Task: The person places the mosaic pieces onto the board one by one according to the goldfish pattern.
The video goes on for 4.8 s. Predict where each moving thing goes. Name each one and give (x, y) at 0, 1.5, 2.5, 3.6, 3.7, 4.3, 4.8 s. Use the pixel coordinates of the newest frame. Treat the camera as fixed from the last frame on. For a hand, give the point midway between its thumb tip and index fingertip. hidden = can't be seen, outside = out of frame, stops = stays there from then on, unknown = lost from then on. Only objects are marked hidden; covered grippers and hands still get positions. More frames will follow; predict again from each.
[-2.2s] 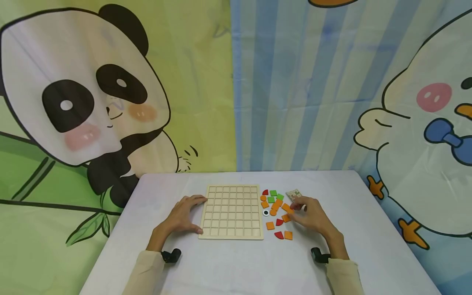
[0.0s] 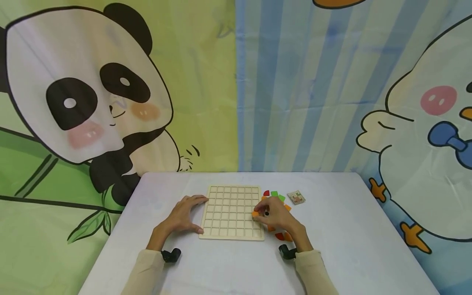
orange round mosaic piece: (255, 214) (219, 212) (209, 215) stops
right hand: (252, 217) (216, 214) (207, 215) (227, 203) (233, 201) (263, 205) (272, 213)

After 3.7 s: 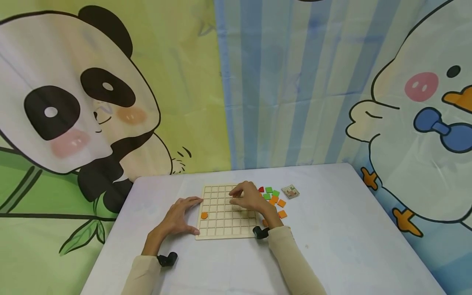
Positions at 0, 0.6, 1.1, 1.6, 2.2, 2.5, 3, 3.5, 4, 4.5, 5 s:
orange round mosaic piece: (269, 210) (269, 210) (269, 209) (269, 209) (268, 208) (258, 202) (241, 203) (228, 203) (220, 201) (213, 202) (207, 201)
right hand: (227, 200) (258, 202) (266, 209) (267, 211) (267, 210) (256, 206) (237, 205) (225, 205) (217, 203) (210, 203) (204, 202)

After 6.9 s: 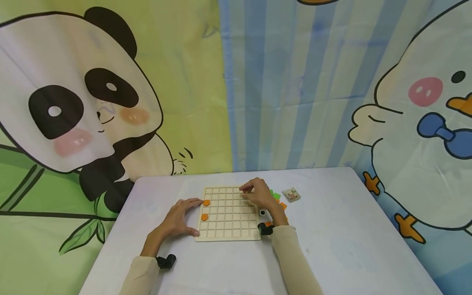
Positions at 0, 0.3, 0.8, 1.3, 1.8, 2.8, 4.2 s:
orange round mosaic piece: hidden hidden (260, 199) (262, 200) (261, 202) (264, 201) (239, 212)
right hand: (239, 194) (255, 195) (258, 198) (260, 200) (260, 202) (262, 203) (238, 215)

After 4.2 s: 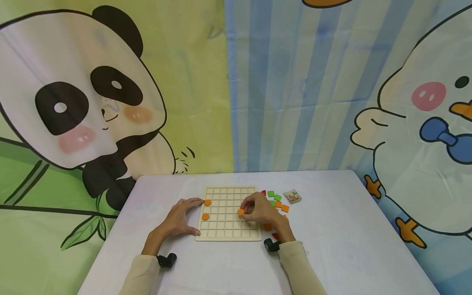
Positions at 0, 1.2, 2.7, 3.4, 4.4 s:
orange round mosaic piece: (240, 212) (219, 221) (213, 224) stops
right hand: (239, 215) (217, 224) (210, 226) (234, 222) (275, 235)

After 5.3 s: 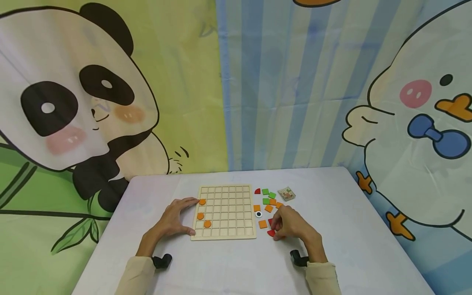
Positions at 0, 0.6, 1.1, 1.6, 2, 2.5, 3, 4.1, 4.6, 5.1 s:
red quarter-circle mosaic piece: (271, 233) (268, 230) (257, 227) (245, 224) (235, 223) (221, 223) (217, 223) stops
right hand: (271, 236) (269, 233) (257, 230) (245, 229) (234, 228) (220, 228) (215, 228) (212, 226) (221, 219) (242, 213)

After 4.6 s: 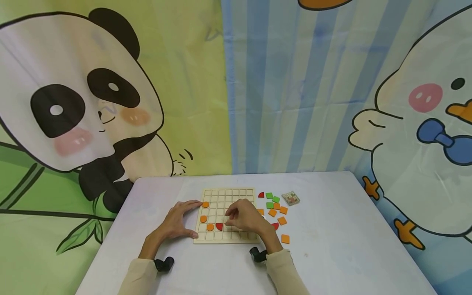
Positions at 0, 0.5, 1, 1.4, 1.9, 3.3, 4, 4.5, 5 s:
black-and-white eye mosaic piece: (262, 218) (262, 218) (262, 218) (262, 218) (263, 218) (239, 216) (227, 217) (223, 217) (220, 218)
right hand: (224, 222) (245, 216) (260, 220) (261, 221) (262, 221) (238, 219) (225, 219) (221, 219) (219, 219)

